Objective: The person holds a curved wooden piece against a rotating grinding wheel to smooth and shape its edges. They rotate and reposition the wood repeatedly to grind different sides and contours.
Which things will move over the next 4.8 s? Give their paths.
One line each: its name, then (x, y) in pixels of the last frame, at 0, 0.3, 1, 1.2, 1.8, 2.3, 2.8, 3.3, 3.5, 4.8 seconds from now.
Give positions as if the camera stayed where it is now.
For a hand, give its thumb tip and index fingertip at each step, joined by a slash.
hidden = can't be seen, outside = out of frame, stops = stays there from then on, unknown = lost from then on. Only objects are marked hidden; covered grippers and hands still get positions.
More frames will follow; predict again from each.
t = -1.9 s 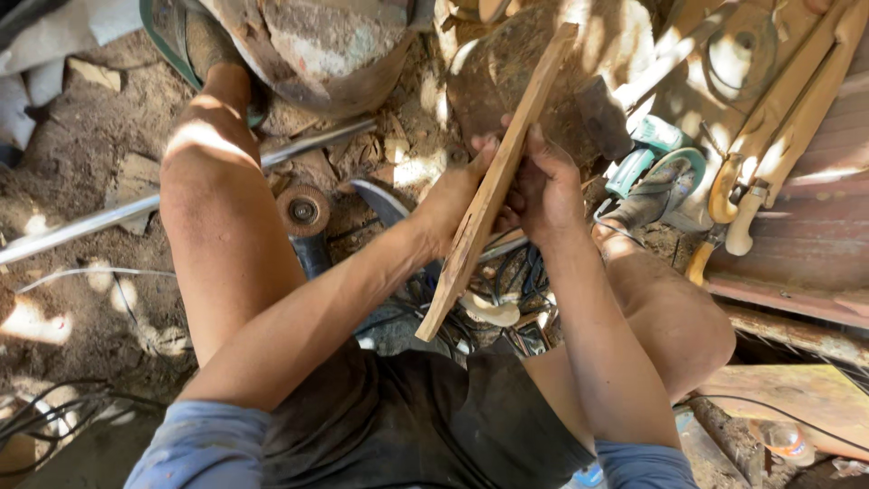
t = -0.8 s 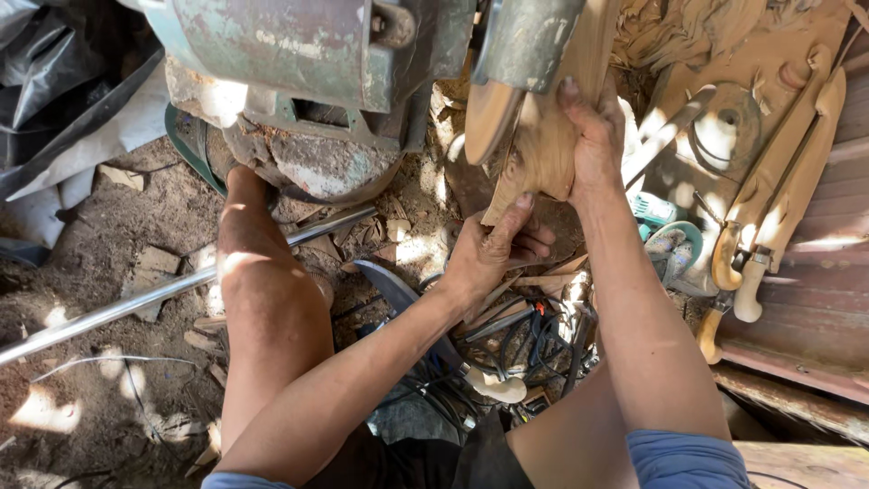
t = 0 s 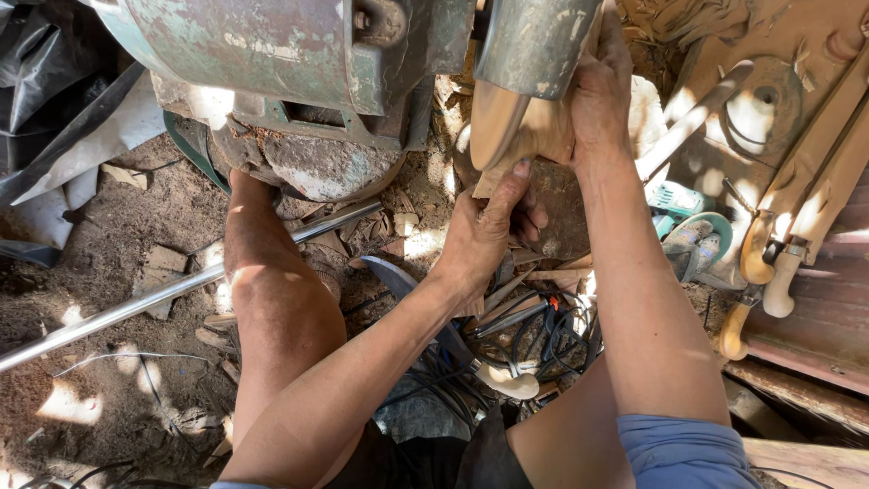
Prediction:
carved wooden sheath piece: (546, 120) (547, 120) (545, 128) (544, 130) (563, 126) (556, 127) (553, 124) (549, 127) (547, 127) (535, 114)
left hand: (520, 171)/(533, 213) (519, 166)/(531, 204) (522, 172)/(528, 210) (517, 181)/(525, 222) (539, 233)/(529, 249) (533, 192)/(542, 235) (525, 158)/(535, 200) (520, 161)/(531, 206) (517, 167)/(526, 209) (508, 163)/(517, 210)
right hand: (565, 42)/(573, 2) (560, 38)/(565, 9) (558, 52)/(559, 22) (551, 57)/(556, 26) (590, 95)/(573, 70) (577, 69)/(587, 18) (566, 29)/(568, 10) (559, 39)/(555, 18) (550, 55)/(550, 36) (540, 47)/(557, 11)

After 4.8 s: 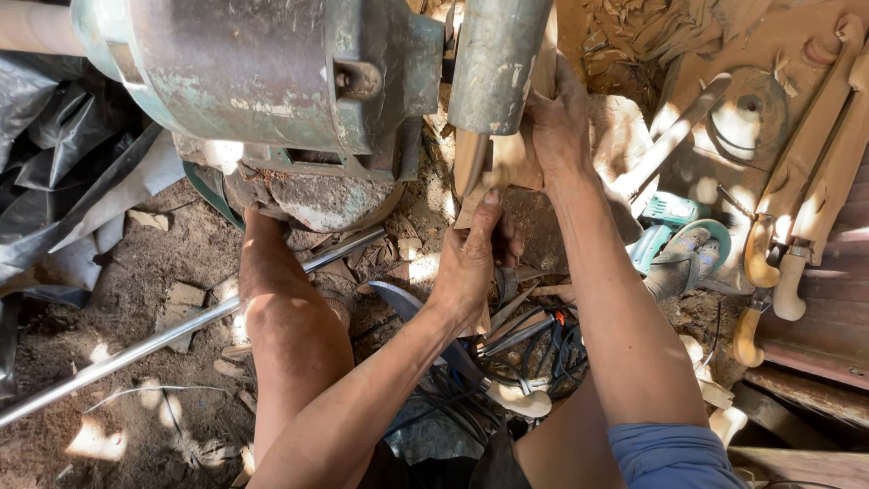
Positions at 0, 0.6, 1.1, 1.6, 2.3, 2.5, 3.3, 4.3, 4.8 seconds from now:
carved wooden sheath piece: (516, 149) (515, 165) (523, 148) (570, 175) (581, 164) (661, 186) (644, 198) (529, 157) (529, 162)
left hand: (491, 198)/(505, 239) (489, 232)/(501, 271) (486, 260)/(498, 298) (521, 314)/(516, 311) (571, 311)/(542, 279) (596, 363)/(607, 307) (599, 355)/(600, 294) (502, 212)/(524, 242) (499, 203)/(521, 228)
right hand: (518, 88)/(532, 55) (505, 128)/(531, 92) (502, 158)/(530, 113) (597, 159)/(560, 153) (618, 137)/(569, 120) (643, 175)/(610, 135) (637, 181)/(591, 159) (551, 86)/(571, 61) (545, 78)/(539, 69)

